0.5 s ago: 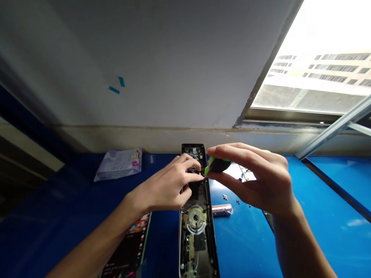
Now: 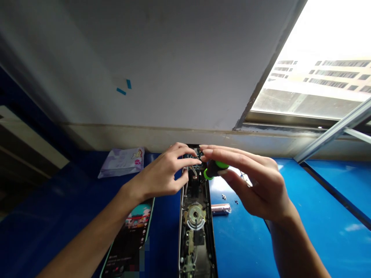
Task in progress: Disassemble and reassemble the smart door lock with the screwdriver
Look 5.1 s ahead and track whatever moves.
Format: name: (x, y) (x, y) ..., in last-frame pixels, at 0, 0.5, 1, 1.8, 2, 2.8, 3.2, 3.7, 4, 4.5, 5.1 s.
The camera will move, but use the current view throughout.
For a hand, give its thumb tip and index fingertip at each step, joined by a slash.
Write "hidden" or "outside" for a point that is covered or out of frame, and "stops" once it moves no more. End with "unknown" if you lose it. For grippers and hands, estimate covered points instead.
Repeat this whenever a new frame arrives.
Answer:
green and black screwdriver: (213, 169) (205, 180) (211, 172) (217, 161) (218, 160) (222, 161) (217, 161) (218, 164) (228, 162) (224, 163) (225, 164)
right hand: (216, 176)/(202, 155) (206, 189)/(194, 172) (208, 179)/(204, 157) (217, 167)/(215, 143) (220, 165)/(220, 143) (218, 166)/(219, 143) (216, 169)/(212, 148) (220, 171)/(213, 155) (221, 159)/(217, 154) (219, 164)/(207, 147) (218, 163)/(211, 148)

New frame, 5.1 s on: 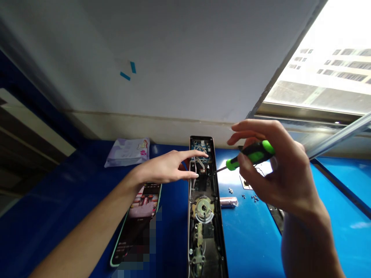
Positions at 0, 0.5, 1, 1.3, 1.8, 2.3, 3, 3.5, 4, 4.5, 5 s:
green and black screwdriver: (245, 158) (248, 157) (252, 157) (252, 156) (247, 154) (238, 169) (278, 160) (277, 149) (235, 168) (226, 171) (226, 169)
left hand: (199, 176)/(206, 156) (200, 176)/(206, 156) (200, 174)/(205, 154) (200, 175)/(208, 154) (200, 175)/(209, 155) (203, 172)/(211, 154) (211, 177)/(213, 176) (214, 172)/(215, 173) (207, 188)/(212, 180) (206, 188)/(211, 178) (205, 187)/(208, 183)
right hand: (235, 156)/(229, 139) (236, 156)/(241, 156) (241, 157)/(240, 150) (242, 154)/(242, 151) (242, 161)/(238, 145) (236, 175)/(225, 164) (267, 165)/(276, 155) (255, 166)/(294, 114) (232, 176)/(219, 156) (225, 179)/(211, 163) (220, 179)/(209, 157)

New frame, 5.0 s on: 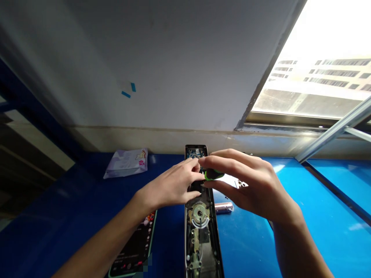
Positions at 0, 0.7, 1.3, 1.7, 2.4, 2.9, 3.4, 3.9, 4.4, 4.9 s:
green and black screwdriver: (213, 174) (216, 178) (215, 173) (217, 173) (225, 166) (228, 166) (218, 163) (219, 167) (221, 168) (224, 161)
left hand: (200, 193)/(203, 189) (192, 192)/(201, 165) (194, 193)/(200, 171) (194, 193)/(200, 171) (194, 194)/(201, 171) (194, 193)/(201, 170) (194, 194)/(200, 171) (195, 194)/(200, 171) (193, 193)/(200, 166) (193, 192)/(199, 167)
right hand: (209, 183)/(198, 164) (213, 186)/(204, 168) (219, 179)/(206, 160) (216, 183)/(209, 162) (227, 170)/(223, 150) (220, 174)/(220, 154) (218, 173)/(208, 147) (217, 174)/(210, 153) (217, 179)/(213, 158) (216, 174)/(213, 152)

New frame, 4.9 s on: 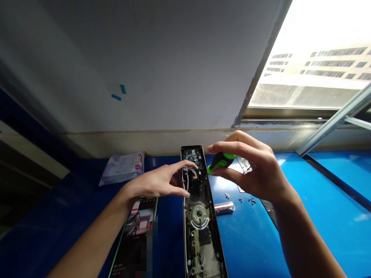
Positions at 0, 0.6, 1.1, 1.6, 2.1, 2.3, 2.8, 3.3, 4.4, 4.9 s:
green and black screwdriver: (219, 162) (220, 171) (223, 167) (225, 161) (242, 166) (237, 165) (237, 163) (261, 140) stops
small silver screw: hidden hidden hidden hidden hidden hidden (235, 193) (218, 176) (210, 172) (210, 174)
left hand: (191, 195)/(197, 167) (192, 200)/(199, 168) (194, 200)/(200, 167) (193, 196)/(199, 161) (216, 189)/(224, 186) (218, 194)/(225, 192) (217, 194)/(223, 191) (210, 187)/(214, 175) (211, 179)/(215, 172) (207, 179)/(214, 173)
right hand: (212, 176)/(207, 152) (219, 183)/(207, 167) (219, 177)/(213, 161) (216, 170)/(211, 156) (233, 170)/(233, 161) (230, 171)/(229, 161) (230, 167)/(228, 158) (251, 137)/(270, 118) (259, 130)/(280, 114) (254, 129)/(275, 114)

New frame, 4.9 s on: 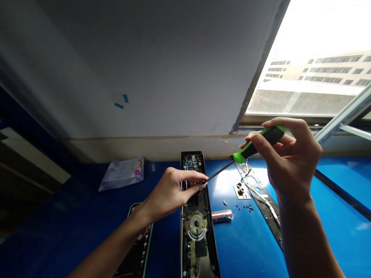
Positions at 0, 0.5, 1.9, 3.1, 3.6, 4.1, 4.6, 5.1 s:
green and black screwdriver: (252, 148) (252, 149) (220, 149) (210, 152) (211, 155) (213, 157) (219, 157) (216, 154)
left hand: (204, 186)/(211, 180) (206, 190)/(213, 183) (190, 173)/(196, 165) (190, 181)/(191, 160) (190, 183)/(193, 161) (190, 183)/(194, 161) stops
right hand: (245, 140)/(264, 126) (247, 143)/(266, 128) (214, 162)/(223, 131) (206, 161)/(205, 133) (218, 155)/(208, 134) (216, 156)/(214, 140) (214, 155)/(213, 139) (220, 151)/(213, 133)

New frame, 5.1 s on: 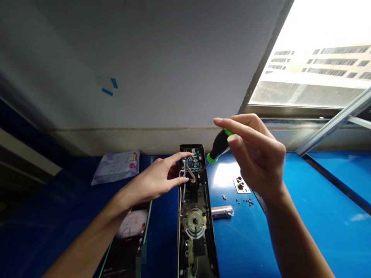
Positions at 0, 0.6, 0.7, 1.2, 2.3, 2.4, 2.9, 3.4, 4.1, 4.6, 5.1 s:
green and black screwdriver: (219, 147) (217, 149) (220, 152) (216, 150) (214, 150) (211, 157) (215, 151) (213, 150) (212, 156) (227, 147) (244, 171)
left hand: (189, 179)/(195, 154) (189, 178)/(194, 155) (189, 179)/(195, 155) (190, 179)/(194, 155) (191, 179)/(194, 156) (190, 179)/(193, 155) (190, 180)/(193, 156) (189, 180)/(194, 156) (190, 181)/(192, 154) (191, 180)/(192, 150) (213, 188)/(220, 176)
right hand: (223, 143)/(215, 120) (218, 149)/(216, 124) (217, 149)/(217, 127) (221, 146)/(213, 126) (217, 159)/(207, 127) (207, 167)/(200, 142) (216, 162)/(208, 126) (213, 160)/(206, 128) (213, 168)/(206, 138) (225, 155)/(228, 128) (237, 176)/(238, 164)

